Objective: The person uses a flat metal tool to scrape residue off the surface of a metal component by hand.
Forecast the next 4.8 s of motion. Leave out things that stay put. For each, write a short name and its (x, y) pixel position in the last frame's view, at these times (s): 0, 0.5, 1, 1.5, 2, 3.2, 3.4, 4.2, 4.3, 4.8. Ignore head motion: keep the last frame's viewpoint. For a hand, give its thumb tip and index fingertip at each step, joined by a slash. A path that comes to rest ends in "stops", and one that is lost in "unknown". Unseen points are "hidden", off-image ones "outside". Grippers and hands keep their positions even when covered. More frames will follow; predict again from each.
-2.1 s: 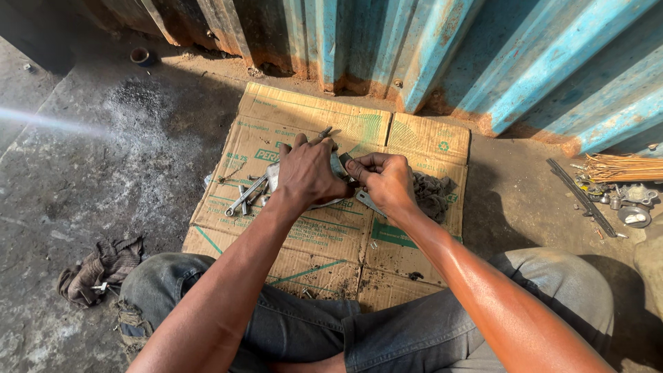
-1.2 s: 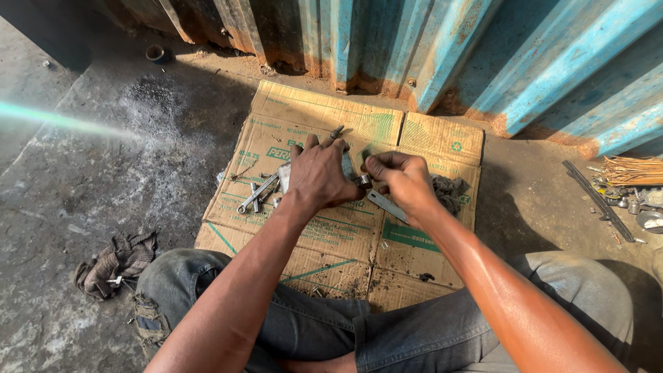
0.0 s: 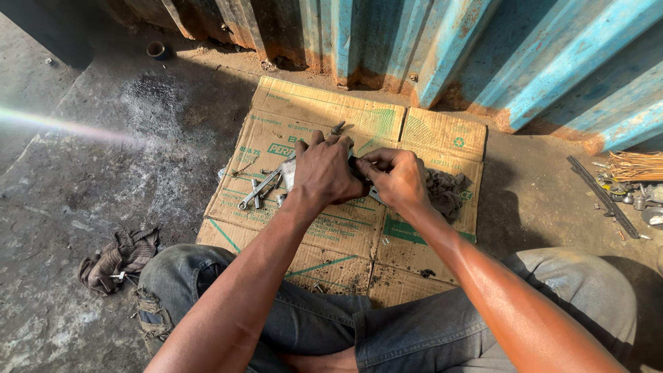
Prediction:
small dark flat scraping piece: (354, 164) (370, 151) (370, 176) (381, 165) (372, 170) (371, 163) (396, 166) (383, 160) (362, 174) (394, 167)
left hand: (356, 183)/(345, 151) (360, 189)/(344, 148) (357, 191)/(343, 149) (362, 188)/(341, 147) (358, 189)/(347, 147) (364, 189)/(346, 143) (360, 190)/(344, 146) (364, 194)/(342, 149) stops
right hand: (360, 167)/(364, 165) (375, 153)/(373, 156) (376, 178)/(374, 173) (385, 162)/(384, 160) (381, 166)/(378, 162) (382, 165)/(380, 160) (405, 165)/(399, 160) (389, 161)/(398, 141) (370, 176)/(379, 152) (397, 171)/(402, 152)

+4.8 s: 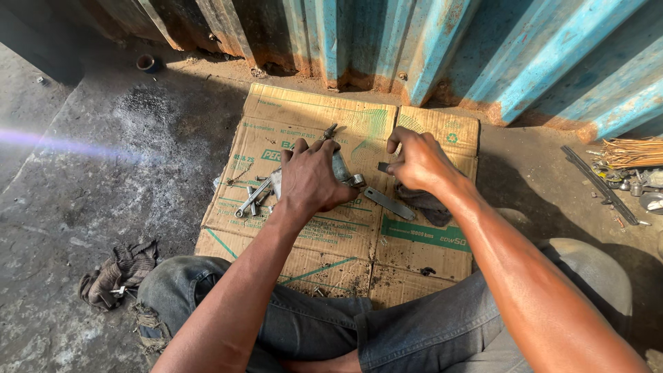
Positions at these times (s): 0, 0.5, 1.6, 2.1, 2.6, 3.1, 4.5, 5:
small dark flat scraping piece: (384, 167) (371, 154) (360, 173) (356, 166) (354, 168) (360, 172) (360, 180) (359, 179)
left hand: (354, 196)/(331, 152) (358, 185)/(339, 149) (354, 209)/(317, 149) (361, 189)/(316, 147) (358, 189)/(317, 146) (346, 191)/(316, 148) (342, 193)/(319, 151) (339, 190)/(318, 151)
right hand: (388, 171)/(392, 151) (374, 164)/(373, 144) (361, 178)/(362, 173) (359, 171)/(358, 172) (359, 173)/(358, 169) (363, 178)/(362, 161) (366, 178)/(369, 179) (371, 177)/(371, 174)

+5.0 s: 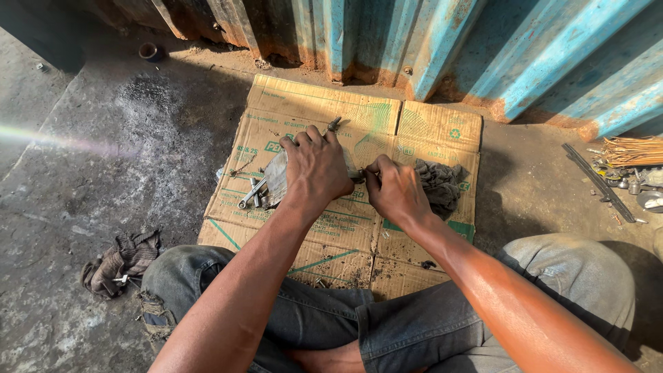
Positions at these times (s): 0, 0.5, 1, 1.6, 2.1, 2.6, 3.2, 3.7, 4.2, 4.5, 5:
small dark flat scraping piece: (362, 175) (362, 176) (360, 178) (363, 182) (366, 183) (374, 185) (371, 191) (371, 183) (372, 167) (379, 203) (360, 201)
small dirty grey rag: (439, 186) (439, 186) (439, 186) (439, 186) (439, 186) (439, 186) (439, 186) (439, 186) (439, 186) (439, 186) (427, 193)
right hand: (374, 174)/(374, 171) (372, 170)/(374, 167) (366, 170)/(372, 171) (367, 179)/(371, 179) (374, 184)/(378, 180) (378, 172)/(380, 173) (378, 195)/(379, 199) (384, 180)/(374, 179) (374, 160)/(373, 154) (386, 198)/(373, 198) (415, 173)/(409, 155)

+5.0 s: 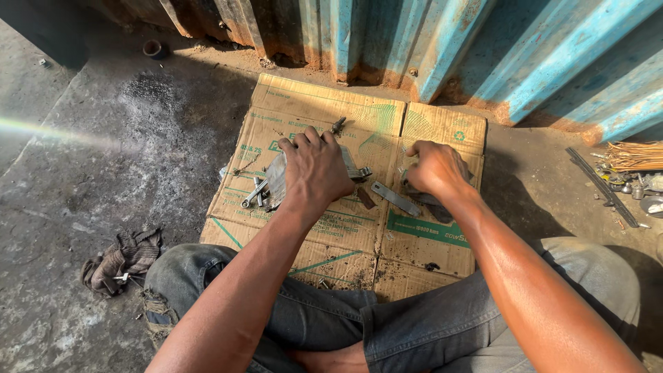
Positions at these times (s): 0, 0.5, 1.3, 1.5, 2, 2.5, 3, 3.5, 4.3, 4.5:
small dark flat scraping piece: (366, 198) (366, 198) (366, 198) (366, 198) (366, 198) (366, 198) (379, 187) (369, 170) (367, 172) (366, 175)
small dirty grey rag: (433, 192) (362, 179) (385, 173) (402, 188) (377, 196) (449, 192) stops
left hand: (357, 187)/(321, 143) (355, 186)/(321, 146) (359, 198)/(327, 146) (358, 195)/(328, 150) (351, 192)/(329, 143) (350, 186)/(325, 142) (340, 187)/(323, 148) (346, 185)/(323, 146) stops
right hand: (420, 172)/(414, 154) (378, 191)/(369, 164) (390, 152)/(406, 165) (391, 177)/(403, 166) (379, 168)/(389, 176) (416, 188)/(405, 178) (388, 187)/(385, 173) (374, 190)/(370, 177) (367, 167)/(365, 171) (368, 173)/(365, 167)

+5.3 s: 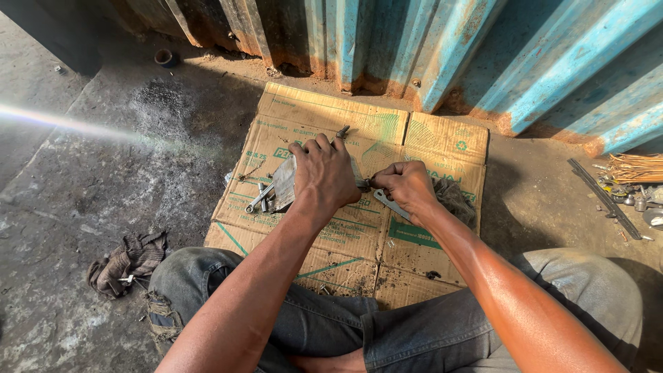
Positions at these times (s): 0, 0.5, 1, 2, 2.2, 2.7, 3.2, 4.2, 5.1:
small dark flat scraping piece: (371, 182) (368, 181) (368, 182) (369, 183) (370, 181) (371, 183) (370, 184) (369, 186) (379, 171)
right hand: (375, 182)/(377, 184) (373, 177)/(375, 178) (374, 179)/(377, 178) (374, 182)/(378, 178) (373, 176)/(377, 175) (375, 179)/(379, 175) (374, 182)/(377, 177) (376, 186)/(376, 180) (373, 178)/(374, 166)

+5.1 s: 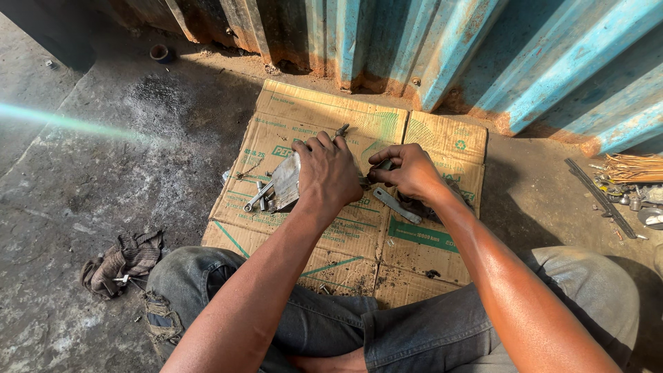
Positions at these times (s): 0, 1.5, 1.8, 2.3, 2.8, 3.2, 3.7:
small dark flat scraping piece: (379, 168) (369, 179) (369, 181) (369, 178) (370, 179) (379, 171) (378, 167)
left hand: (351, 185)/(327, 149) (352, 188)/(326, 148) (352, 190)/(326, 148) (351, 187)/(327, 147) (353, 190)/(326, 149) (341, 183)/(319, 150) (337, 209)/(322, 150)
right hand: (373, 175)/(374, 163) (374, 179)/(375, 185) (376, 179)/(375, 184) (375, 178)/(378, 184) (373, 174)/(374, 182) (378, 171)/(384, 172) (369, 174)/(369, 173)

